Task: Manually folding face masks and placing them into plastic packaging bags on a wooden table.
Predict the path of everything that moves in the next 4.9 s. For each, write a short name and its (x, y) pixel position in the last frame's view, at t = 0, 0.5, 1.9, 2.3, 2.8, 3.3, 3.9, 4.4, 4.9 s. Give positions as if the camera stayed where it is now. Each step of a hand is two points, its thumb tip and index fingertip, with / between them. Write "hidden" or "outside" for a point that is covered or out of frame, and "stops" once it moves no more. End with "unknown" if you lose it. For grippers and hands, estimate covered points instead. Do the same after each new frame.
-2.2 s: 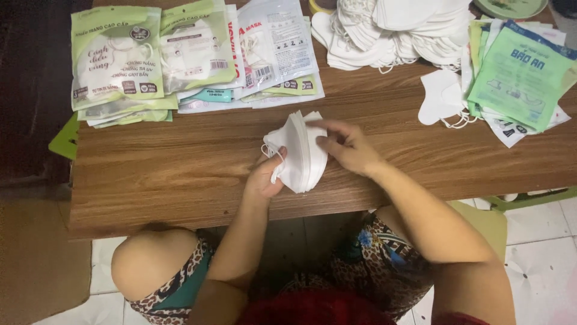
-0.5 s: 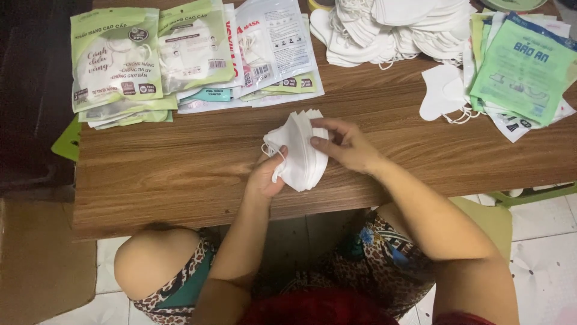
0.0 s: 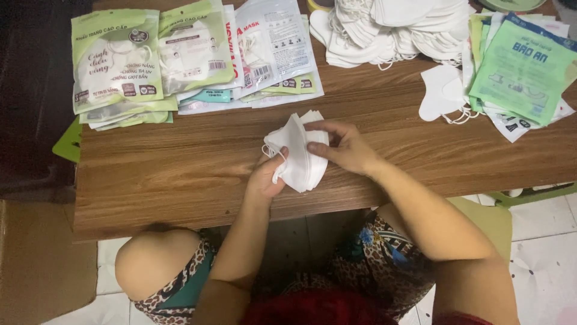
stack of folded white masks: (299, 152) (299, 152) (309, 146) (316, 149) (258, 115) (251, 118) (212, 121) (235, 124) (318, 158)
green Bao An packaging bag: (525, 68) (525, 68) (525, 68) (525, 68) (525, 68) (526, 66) (436, 112) (310, 166) (310, 166)
left hand: (287, 148)/(290, 132) (288, 147)/(290, 133) (298, 195)/(273, 116) (301, 166)/(302, 147) (274, 135)/(274, 132) (268, 138)/(267, 130) (238, 138)/(233, 130) (249, 140)/(243, 127) (313, 176)/(307, 176)
right hand: (308, 145)/(303, 124) (311, 142)/(307, 111) (326, 156)/(316, 135) (328, 162)/(324, 141) (443, 99)/(447, 91) (464, 101)/(472, 95) (406, 88)/(415, 67) (308, 112)/(304, 107) (319, 172)/(309, 154)

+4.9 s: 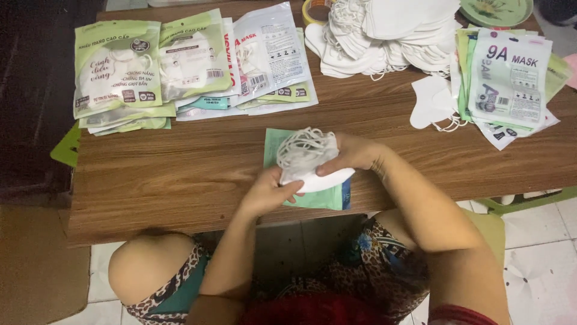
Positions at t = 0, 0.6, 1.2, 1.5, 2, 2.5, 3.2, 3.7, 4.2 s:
stack of folded white masks: (312, 163) (365, 118) (346, 133) (304, 158) (306, 158) (305, 169) hidden hidden hidden
green Bao An packaging bag: (305, 172) (294, 164) (267, 163) (257, 166) (253, 163) (263, 163) (310, 157) (292, 151) (291, 150)
left hand: (308, 180)/(301, 181) (311, 176)/(297, 146) (305, 174)/(299, 154) (298, 170)/(286, 157) (275, 156)/(273, 151) (293, 161)/(293, 151) (281, 162)/(234, 126) (274, 158)/(268, 149) (267, 152)/(269, 146)
right hand: (313, 177)/(304, 159) (363, 121)/(366, 107) (345, 136)/(346, 123) (305, 164)/(302, 145) (311, 159)/(311, 149) (288, 169)/(291, 162) (293, 148)/(293, 143) (324, 111)/(321, 109) (306, 135)/(309, 123)

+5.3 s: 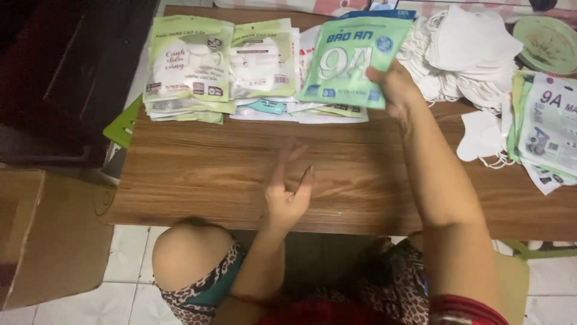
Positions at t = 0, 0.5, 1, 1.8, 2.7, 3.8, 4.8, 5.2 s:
green Bao An packaging bag: (354, 60) (325, 56) stops
small bunch of white masks: (471, 38) (471, 38) (475, 27) (401, 159) (457, 124) stops
thick stack of white masks: (417, 54) (417, 54) (417, 54) (417, 54) (423, 39) (401, 43) (385, 48) (419, 61)
left hand: (311, 167)/(291, 139) (327, 170)/(320, 145) (338, 184)/(340, 175) (332, 185)/(334, 177) (339, 188)/(342, 180) (341, 187)/(343, 181) (340, 187)/(343, 182) (347, 184)/(335, 167)
right hand: (366, 72)/(366, 55) (379, 68)/(379, 65) (448, 54)/(437, 64) (415, 152)/(417, 151) (421, 40)/(422, 62) (410, 61)/(419, 65) (392, 50)/(393, 63) (439, 56)/(421, 56)

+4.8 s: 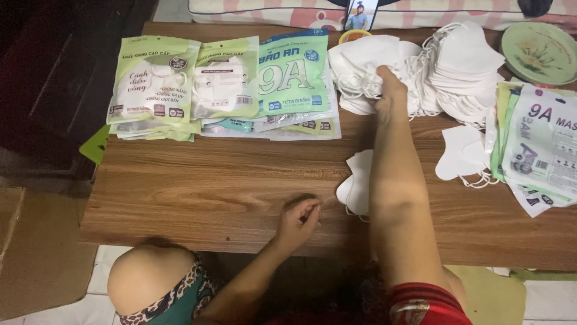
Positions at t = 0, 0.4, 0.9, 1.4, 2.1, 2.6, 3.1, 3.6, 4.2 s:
thick stack of white masks: (365, 65) (397, 83) (327, 201) (379, 223) (395, 220) (384, 241) stops
single white mask: hidden hidden hidden hidden hidden (380, 174) (322, 192) (312, 188) (320, 180)
left hand: (318, 209)/(322, 204) (325, 207)/(314, 187) (310, 201)/(296, 177) (353, 200)/(328, 182) (333, 183)/(320, 153) (320, 186)/(324, 173) (308, 179)/(313, 173) (295, 169)/(302, 166) (307, 162)/(318, 159)
right hand: (375, 65)/(379, 77) (422, 73)/(405, 71) (326, 195)/(328, 190) (396, 176)/(404, 166) (375, 182)/(388, 142) (394, 168)/(396, 157) (367, 168)/(366, 159) (375, 182)/(377, 164) (382, 168)/(383, 162)

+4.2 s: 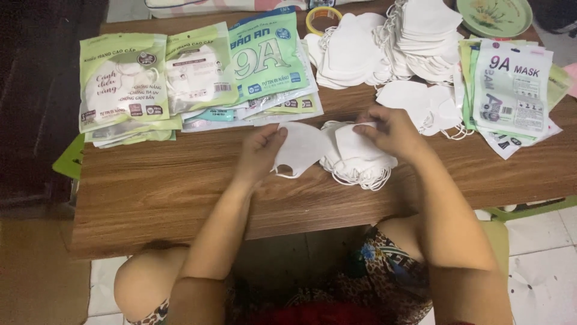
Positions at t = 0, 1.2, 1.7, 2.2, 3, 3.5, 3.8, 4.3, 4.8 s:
single white mask: (300, 148) (297, 149) (292, 145) (284, 134) (293, 153) hidden hidden hidden hidden
single white mask: (359, 143) (356, 139) (339, 135) (331, 132) (325, 172) (319, 171) (320, 170) (315, 166) (286, 148)
left hand: (285, 132)/(295, 129) (280, 139)/(286, 135) (276, 137)/(281, 130) (271, 136)/(274, 128) (290, 148)/(295, 142) (298, 151)/(303, 147) (300, 150)/(305, 146) (301, 156)/(310, 158) (272, 149)/(281, 140)
right hand: (357, 131)/(358, 125) (368, 119)/(358, 113) (354, 122)/(353, 113) (365, 139)/(343, 116) (327, 156)/(327, 158) (321, 157)/(320, 158) (321, 158)/(318, 156) (324, 159)/(321, 151) (354, 153)/(350, 134)

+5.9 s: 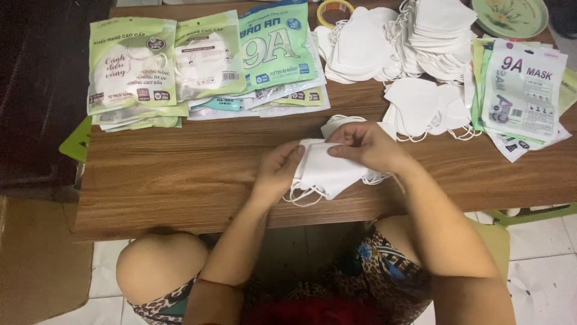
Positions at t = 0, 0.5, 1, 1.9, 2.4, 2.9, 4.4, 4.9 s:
single white mask: (329, 170) (327, 167) (296, 145) (297, 144) hidden hidden hidden hidden
single white mask: hidden hidden (366, 143) (362, 155) (323, 166) (302, 148) hidden hidden
single white mask: hidden hidden hidden hidden hidden (350, 140) (321, 170) (290, 148)
left hand: (304, 149)/(311, 143) (311, 154)/(315, 145) (273, 138)/(278, 129) (285, 141)/(289, 132) (299, 147)/(305, 142) (287, 143)/(288, 134) (296, 148)/(304, 141) (275, 142)/(273, 130)
right hand: (328, 157)/(325, 148) (320, 151)/(321, 145) (370, 144)/(364, 123) (365, 148)/(361, 141) (321, 155)/(321, 150) (347, 129)/(341, 124) (317, 156)/(318, 151) (335, 135)/(336, 123)

